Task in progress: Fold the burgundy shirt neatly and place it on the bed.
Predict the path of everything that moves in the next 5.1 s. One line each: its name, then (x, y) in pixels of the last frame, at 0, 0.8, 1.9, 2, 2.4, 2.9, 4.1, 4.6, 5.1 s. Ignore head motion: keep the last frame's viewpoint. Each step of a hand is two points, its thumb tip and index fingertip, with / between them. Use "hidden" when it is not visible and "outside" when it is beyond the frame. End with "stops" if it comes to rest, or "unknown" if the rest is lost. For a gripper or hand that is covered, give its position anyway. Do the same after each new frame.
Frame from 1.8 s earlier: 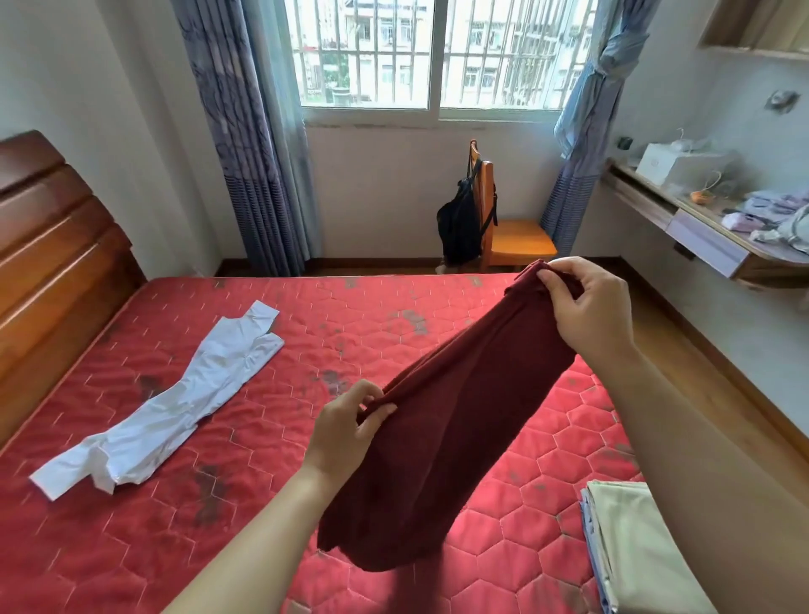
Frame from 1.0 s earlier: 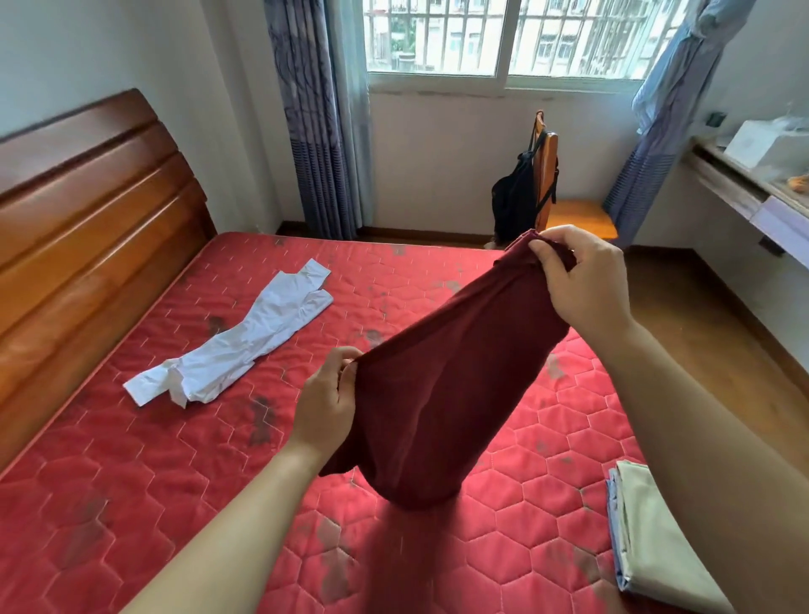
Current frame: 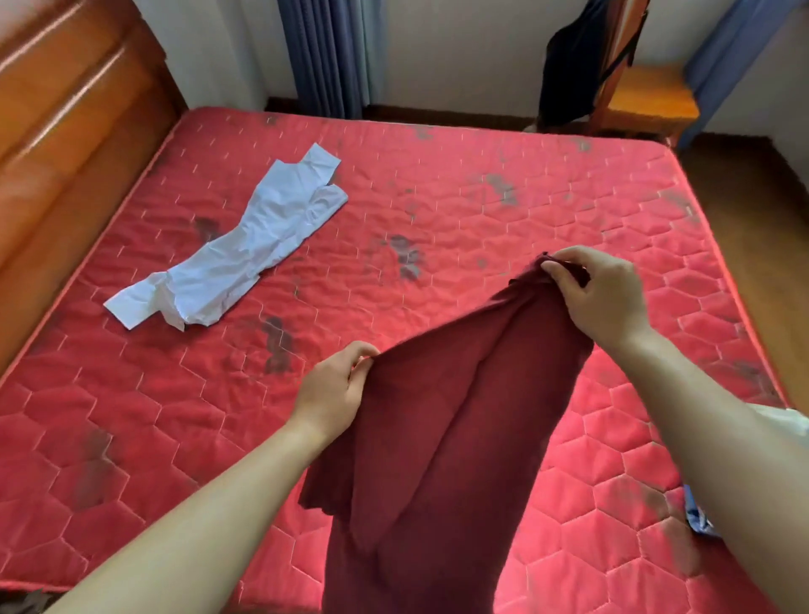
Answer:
burgundy shirt: (455, 443) (416, 393) (410, 365) (415, 367) (388, 363) (397, 372) (415, 372) (415, 384) (428, 408)
left hand: (368, 360)/(380, 358) (376, 388)/(359, 370) (338, 356)/(338, 350) (345, 359)/(344, 352) (321, 352)/(326, 351) (343, 354)/(343, 352) (383, 314)/(373, 308) (381, 337)/(380, 323) (411, 401)/(407, 377)
right hand: (548, 262)/(549, 261) (408, 387)/(413, 373) (386, 368)/(383, 362) (373, 358)/(379, 347) (379, 342)/(372, 332) (404, 385)/(404, 370) (429, 327)/(432, 310) (442, 392)/(452, 370) (445, 411)/(448, 389)

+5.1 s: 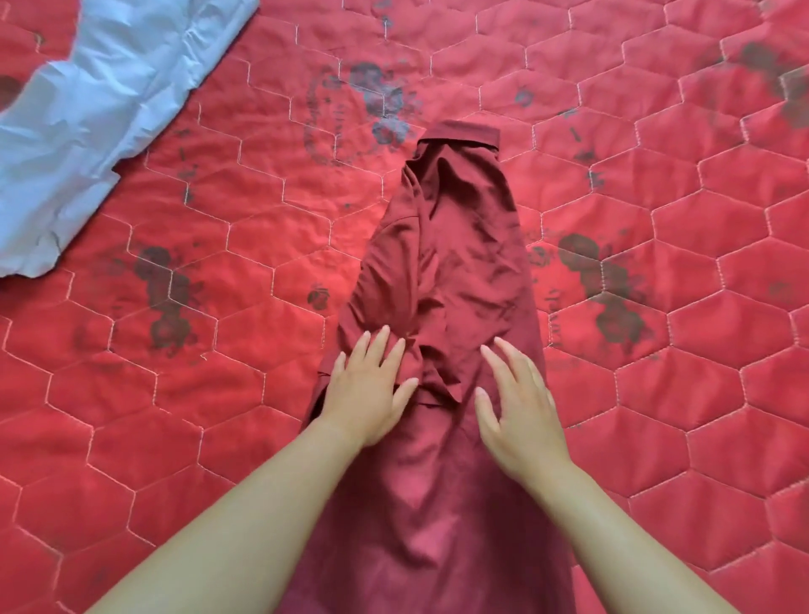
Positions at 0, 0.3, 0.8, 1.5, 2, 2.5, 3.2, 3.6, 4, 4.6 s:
burgundy shirt: (445, 386) (430, 379) (424, 401) (415, 394) (426, 426) (425, 452) (434, 291) (435, 264) (437, 263) (421, 264)
left hand: (413, 375)/(402, 330) (369, 393)/(360, 347) (353, 377)/(354, 372) (358, 372)/(358, 347) (321, 456)/(302, 402) outside/(317, 571) (340, 192)/(297, 157) (402, 320)/(385, 283) (423, 290)/(426, 274) (354, 208)/(348, 186)
right hand: (477, 391)/(481, 347) (410, 391)/(402, 350) (411, 389)/(413, 367) (409, 373)/(420, 341) (486, 466)/(494, 419) outside/(548, 610) (570, 178)/(611, 156) (514, 303)/(526, 266) (515, 277)/(522, 258) (466, 251)/(464, 205)

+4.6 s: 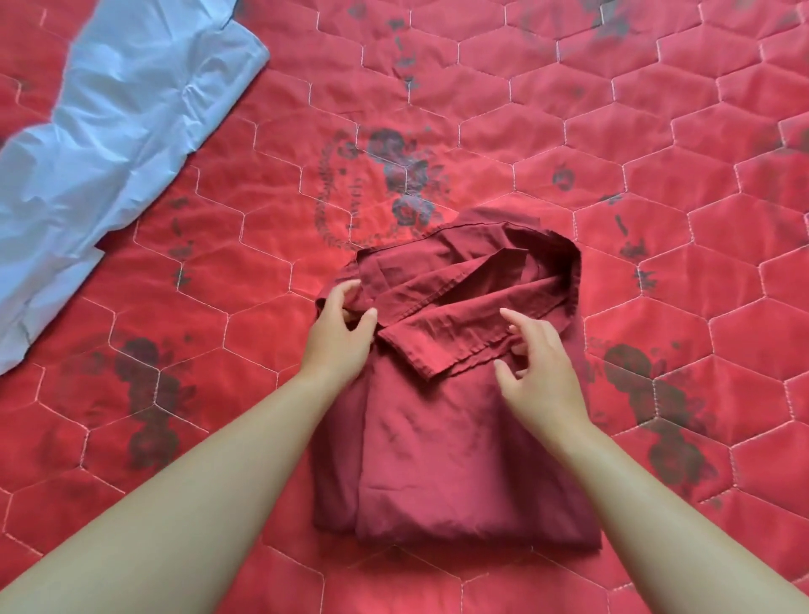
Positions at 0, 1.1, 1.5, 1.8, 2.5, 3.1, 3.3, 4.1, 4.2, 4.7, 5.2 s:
burgundy shirt: (449, 380) (449, 388) (456, 381) (453, 378) (446, 378) (442, 378) (451, 421) (457, 457) (445, 457) (447, 458) (423, 521)
left hand: (373, 310)/(366, 282) (362, 300)/(343, 292) (369, 403)/(356, 365) (369, 456)/(350, 419) (326, 529)/(338, 508) (347, 535)/(372, 497) (372, 584)/(371, 564) (372, 409)/(339, 360) (408, 444)/(401, 386) (383, 439)/(362, 397) (261, 520)/(243, 455)
right hand: (500, 365)/(500, 312) (503, 318)/(526, 274) (554, 409)/(574, 379) (512, 490)/(521, 451) (545, 547)/(535, 501) (507, 516)/(500, 510) (538, 564)/(535, 560) (491, 376)/(495, 347) (456, 416)/(455, 375) (500, 433)/(517, 389) (367, 529)/(390, 457)

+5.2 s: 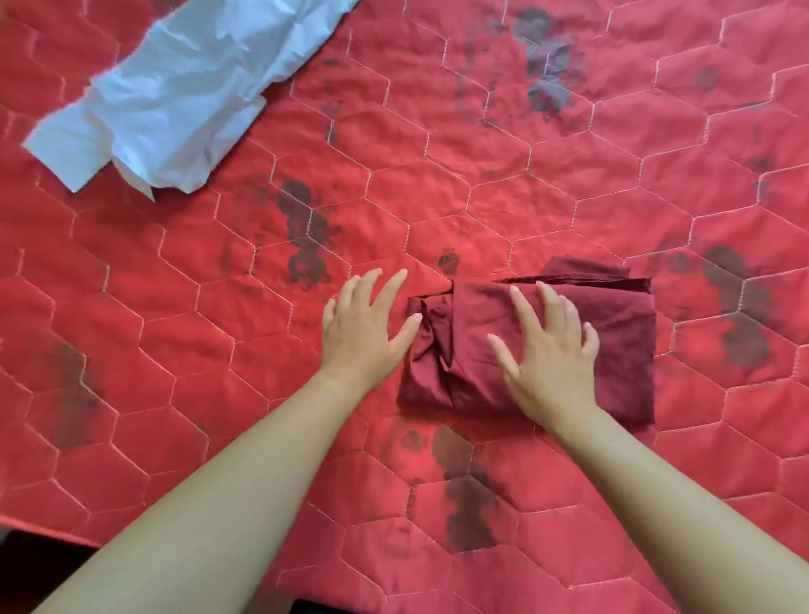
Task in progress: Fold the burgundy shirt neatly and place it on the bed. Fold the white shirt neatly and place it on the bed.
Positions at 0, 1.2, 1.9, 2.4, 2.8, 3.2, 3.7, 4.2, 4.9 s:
burgundy shirt: (525, 348) hidden (578, 296) stops
white shirt: (196, 82) (150, 31) (188, 101) hidden hidden hidden hidden hidden hidden
left hand: (413, 314)/(398, 270) (134, 147)/(97, 100) (191, 243)/(182, 217) outside unknown
right hand: (492, 335)/(515, 289) (203, 161)/(208, 151) (204, 220)/(213, 194) outside unknown

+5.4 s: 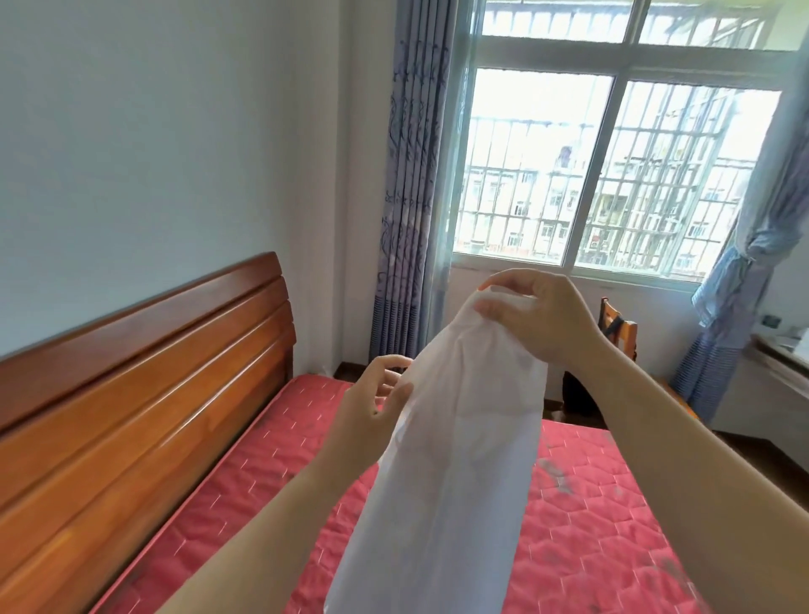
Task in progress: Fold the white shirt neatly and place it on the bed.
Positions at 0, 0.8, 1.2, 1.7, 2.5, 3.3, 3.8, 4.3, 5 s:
white shirt: (455, 468) (518, 508) (529, 506) (515, 532) outside hidden hidden hidden outside
left hand: (416, 381)/(416, 368) (459, 478)/(470, 466) (494, 480)/(486, 465) (428, 432)/(435, 442) outside unknown
right hand: (471, 301)/(476, 296) (505, 319)/(511, 305) (526, 322)/(534, 309) (556, 358)/(564, 345) (458, 553)/(468, 525) outside outside outside outside

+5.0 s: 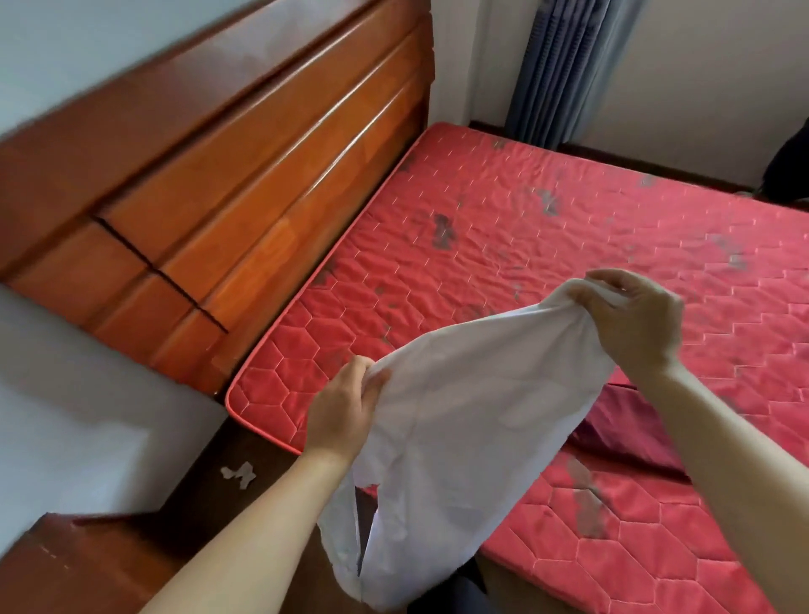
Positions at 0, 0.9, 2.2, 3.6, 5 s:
white shirt: (461, 424) (445, 300) (441, 325) (422, 313) (438, 351)
left hand: (386, 369)/(377, 380) (414, 256)/(407, 261) (378, 328)/(373, 311) (310, 297)/(320, 298) (443, 386)/(446, 372)
right hand: (575, 283)/(584, 272) (503, 237)/(506, 235) (418, 347)/(427, 335) (364, 330)/(370, 315) (462, 378)/(467, 372)

